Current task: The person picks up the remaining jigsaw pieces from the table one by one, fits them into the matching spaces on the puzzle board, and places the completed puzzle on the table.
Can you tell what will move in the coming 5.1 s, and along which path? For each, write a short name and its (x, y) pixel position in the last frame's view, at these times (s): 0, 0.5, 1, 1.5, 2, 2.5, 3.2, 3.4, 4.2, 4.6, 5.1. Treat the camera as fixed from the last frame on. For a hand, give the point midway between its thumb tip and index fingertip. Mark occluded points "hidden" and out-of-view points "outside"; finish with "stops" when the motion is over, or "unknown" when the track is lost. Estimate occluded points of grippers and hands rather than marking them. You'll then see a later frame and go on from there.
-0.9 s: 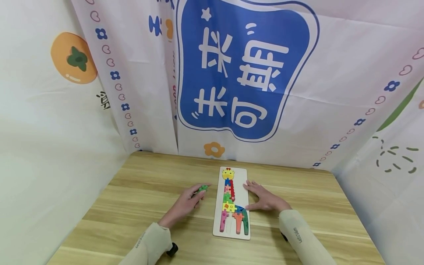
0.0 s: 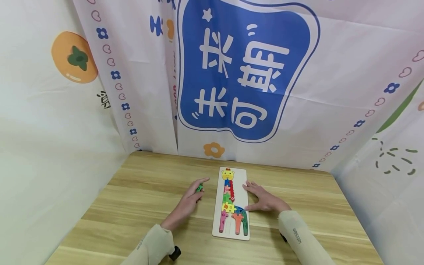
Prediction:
green giraffe leg puzzle piece: (199, 188) (203, 194) (207, 195) (209, 197) (221, 209) (229, 215) (231, 217) (231, 218) stops
left hand: (200, 183) (203, 187) (202, 190) (205, 194) (218, 206) (226, 210) (229, 213) (228, 214) (227, 215) (227, 215) (225, 209)

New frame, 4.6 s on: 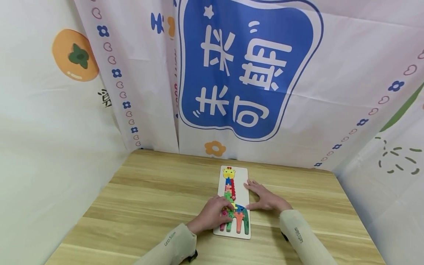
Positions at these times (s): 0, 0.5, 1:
left hand: (228, 214) (226, 208) (215, 202)

